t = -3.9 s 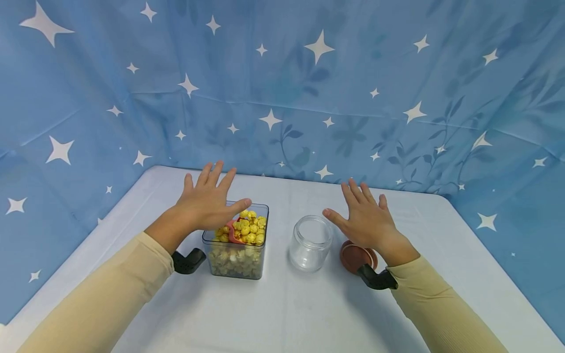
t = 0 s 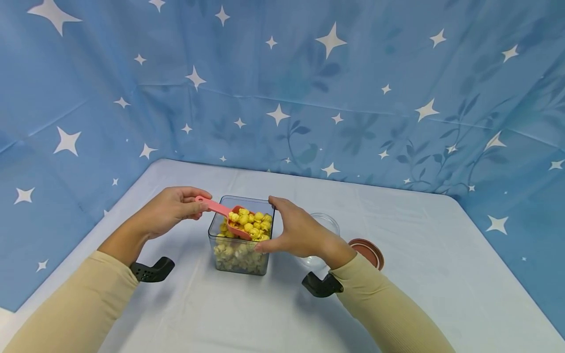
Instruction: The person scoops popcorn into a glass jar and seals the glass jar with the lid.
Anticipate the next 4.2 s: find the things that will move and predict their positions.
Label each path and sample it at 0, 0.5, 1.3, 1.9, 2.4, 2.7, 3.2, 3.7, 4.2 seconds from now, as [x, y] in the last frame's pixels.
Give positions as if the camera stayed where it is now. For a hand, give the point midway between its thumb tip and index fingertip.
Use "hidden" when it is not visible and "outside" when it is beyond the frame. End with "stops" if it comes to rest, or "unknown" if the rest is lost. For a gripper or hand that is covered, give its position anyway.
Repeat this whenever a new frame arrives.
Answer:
pink plastic scoop: [228, 215] [228, 213] [230, 213] [225, 208] [224, 205] [228, 202] [240, 194] [259, 191] [281, 194]
left hand: [213, 202] [210, 201] [211, 201] [205, 196] [202, 193] [205, 191] [216, 184] [232, 180] [254, 181]

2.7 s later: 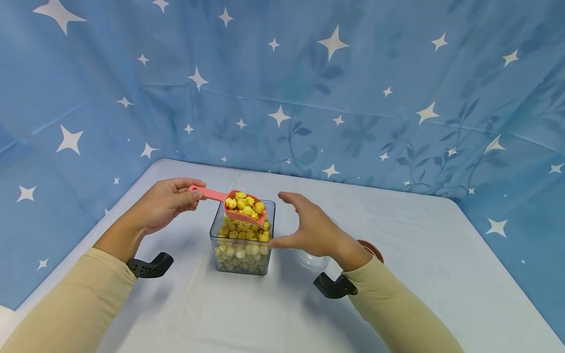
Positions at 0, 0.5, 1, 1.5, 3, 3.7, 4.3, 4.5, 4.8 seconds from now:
pink plastic scoop: [230, 201] [241, 194] [260, 190] [281, 194] [298, 209] [293, 203] [257, 190] [243, 189] [226, 190]
left hand: [207, 190] [217, 183] [234, 179] [256, 181] [285, 189] [277, 185] [233, 174] [218, 172] [201, 173]
right hand: [278, 218] [312, 215] [326, 228] [326, 231] [327, 231] [327, 231] [319, 218] [302, 216] [279, 217]

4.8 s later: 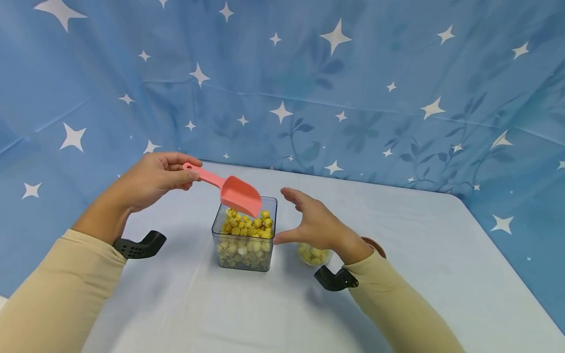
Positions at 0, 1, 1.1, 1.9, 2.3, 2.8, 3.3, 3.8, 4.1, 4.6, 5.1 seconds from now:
pink plastic scoop: [228, 187] [223, 195] [224, 197] [231, 208] [237, 217] [241, 213] [242, 213] [242, 214] [239, 209] [235, 208] [239, 210]
left hand: [203, 170] [214, 175] [217, 176] [230, 193] [235, 203] [230, 196] [230, 197] [228, 197] [222, 193] stops

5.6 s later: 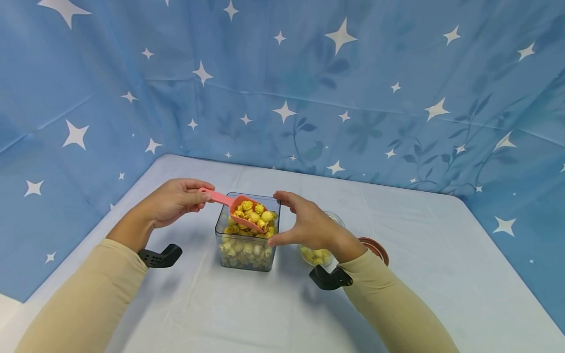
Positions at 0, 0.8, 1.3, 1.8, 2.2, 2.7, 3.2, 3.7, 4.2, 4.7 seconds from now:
pink plastic scoop: [235, 206] [232, 195] [245, 193] [272, 193] [286, 196] [298, 201] [300, 201] [299, 200] [266, 191] [233, 197]
left hand: [216, 193] [210, 183] [223, 179] [248, 177] [264, 179] [281, 183] [287, 182] [284, 181] [243, 174] [209, 176]
right hand: [274, 217] [285, 214] [318, 214] [335, 224] [333, 229] [333, 230] [333, 230] [333, 231] [324, 217] [285, 215]

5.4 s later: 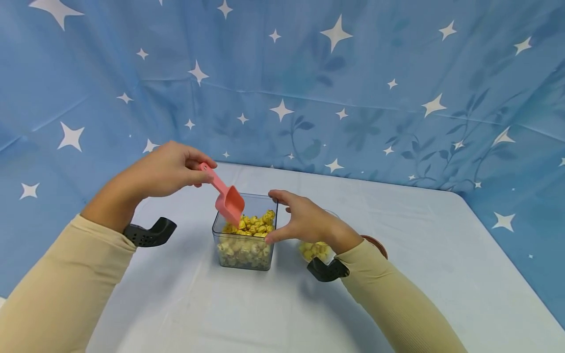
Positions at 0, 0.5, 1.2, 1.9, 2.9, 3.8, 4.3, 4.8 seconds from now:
pink plastic scoop: [225, 195] [237, 205] [239, 213] [243, 213] [244, 207] [236, 207] [240, 207] [231, 196]
left hand: [218, 173] [241, 185] [240, 200] [239, 200] [228, 192] [217, 192] [220, 193] [208, 184]

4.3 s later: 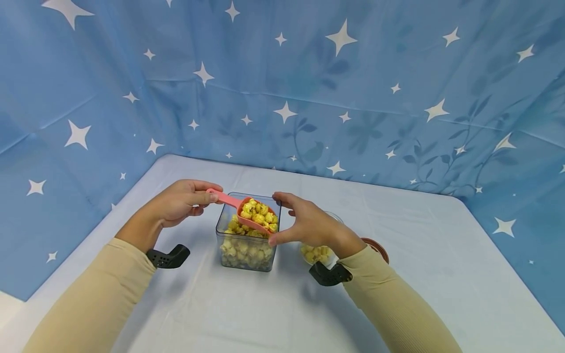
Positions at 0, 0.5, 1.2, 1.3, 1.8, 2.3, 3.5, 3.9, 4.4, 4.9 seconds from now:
pink plastic scoop: [244, 208] [235, 197] [267, 190] [273, 189] [293, 194] [303, 202] [303, 199] [277, 192] [239, 185] [229, 191]
left hand: [224, 193] [213, 184] [242, 176] [249, 175] [270, 178] [287, 185] [289, 181] [259, 171] [219, 161] [214, 169]
right hand: [273, 216] [277, 214] [324, 218] [326, 221] [331, 228] [332, 229] [332, 229] [332, 226] [308, 215] [282, 213]

